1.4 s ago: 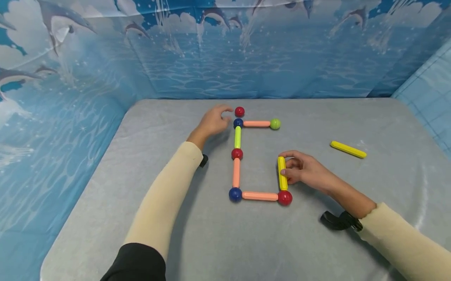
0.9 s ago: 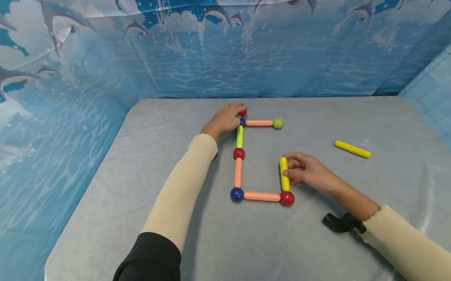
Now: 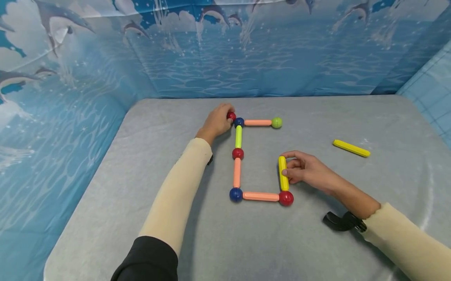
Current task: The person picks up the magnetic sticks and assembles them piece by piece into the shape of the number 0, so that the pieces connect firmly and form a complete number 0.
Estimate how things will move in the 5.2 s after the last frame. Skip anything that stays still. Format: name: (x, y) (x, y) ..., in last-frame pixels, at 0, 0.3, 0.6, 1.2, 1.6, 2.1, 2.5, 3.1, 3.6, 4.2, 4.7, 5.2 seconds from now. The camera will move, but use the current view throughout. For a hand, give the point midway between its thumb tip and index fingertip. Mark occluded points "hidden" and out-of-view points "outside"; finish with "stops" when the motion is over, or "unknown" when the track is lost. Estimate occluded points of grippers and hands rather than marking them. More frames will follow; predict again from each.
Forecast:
red magnetic ball: (231, 116) (236, 113) (250, 121) (263, 136) (272, 141) (278, 145) (280, 151) (280, 155) stops
left hand: (240, 116) (245, 113) (260, 121) (274, 136) (281, 140) (287, 145) (288, 150) (285, 146) (254, 137) (246, 148) (246, 152) (247, 153)
right hand: (288, 164) (288, 165) (289, 165) (289, 165) (288, 166) (287, 166) (288, 166) (288, 166) (290, 168) (290, 168) (315, 148) (354, 137)

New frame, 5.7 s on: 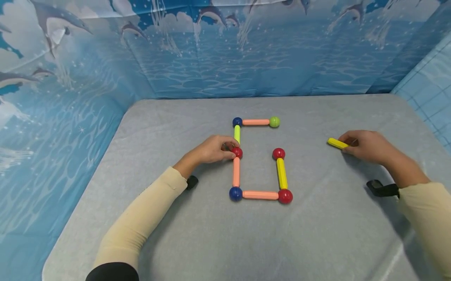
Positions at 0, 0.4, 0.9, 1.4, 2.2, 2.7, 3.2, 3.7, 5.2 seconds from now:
red magnetic ball: (278, 155) (278, 155) (278, 155) (278, 155) (278, 155) (278, 155) (278, 155) (278, 155) (276, 139)
yellow magnetic stick: (344, 147) (340, 148) (337, 147) (321, 137) (284, 129) (279, 132) (278, 133) (276, 135) (275, 123)
magnetic stick and ball assembly: (258, 158) (258, 158) (258, 158) (258, 158) (258, 158) (258, 158) (258, 158) (258, 158) (256, 142)
left hand: (245, 152) (245, 152) (245, 152) (245, 153) (244, 152) (245, 152) (245, 152) (244, 151) (244, 135)
right hand: (350, 146) (346, 147) (337, 142) (324, 131) (291, 122) (285, 126) (283, 127) (282, 129) (283, 117)

